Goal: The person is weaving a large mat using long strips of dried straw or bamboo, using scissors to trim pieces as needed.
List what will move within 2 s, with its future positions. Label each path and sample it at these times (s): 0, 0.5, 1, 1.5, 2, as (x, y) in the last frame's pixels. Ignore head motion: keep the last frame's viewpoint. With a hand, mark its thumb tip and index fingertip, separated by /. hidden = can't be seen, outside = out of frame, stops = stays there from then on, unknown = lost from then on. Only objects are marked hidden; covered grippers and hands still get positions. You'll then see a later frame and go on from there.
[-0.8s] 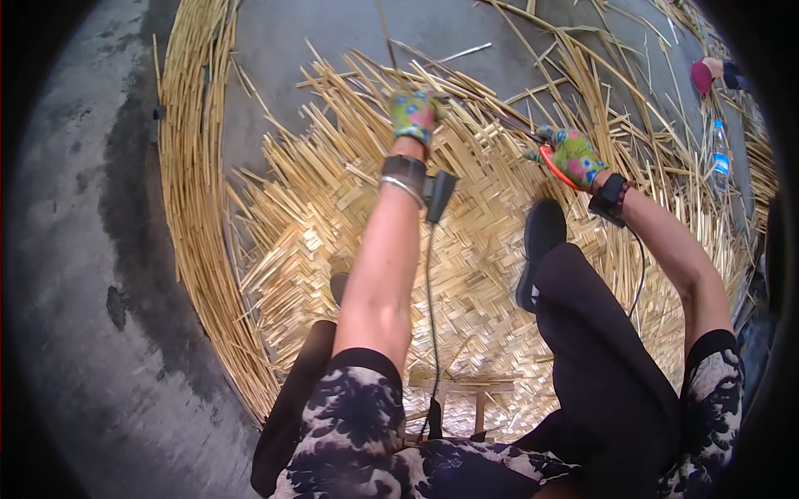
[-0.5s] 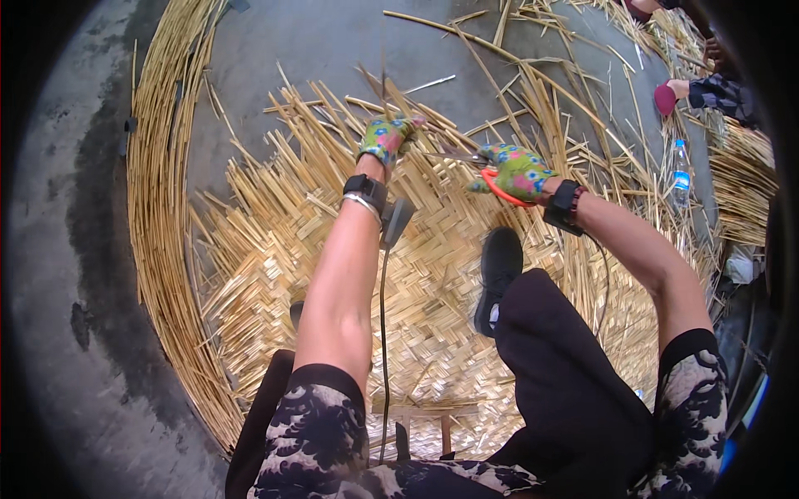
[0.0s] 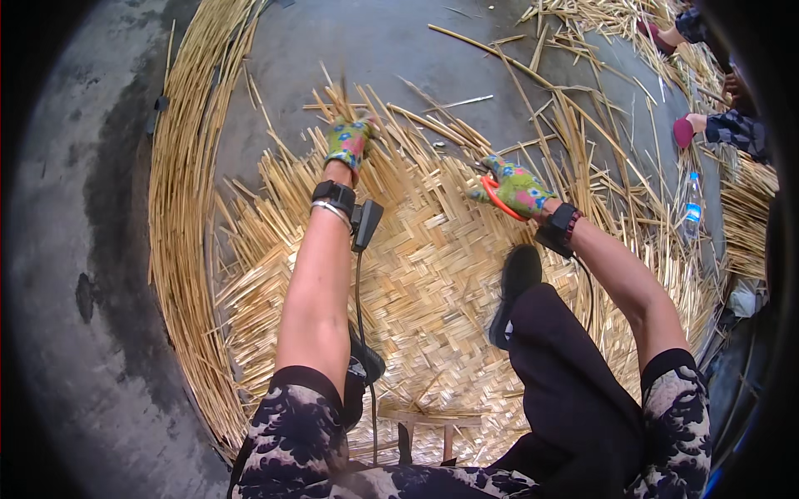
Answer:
orange-handled scissors: (482, 178) (409, 156) (426, 161) (425, 150) (426, 153)
bunch of straw strip ends: (346, 110) (344, 107) (355, 110) (329, 109) (337, 106)
left hand: (369, 116)/(373, 122) (374, 113)/(369, 117) (383, 120)/(375, 121) (353, 110)/(351, 116) (348, 111)/(348, 120)
right hand: (472, 189)/(485, 166) (424, 165)/(429, 155) (431, 167)/(434, 164) (431, 163)/(435, 147) (429, 165)/(435, 154)

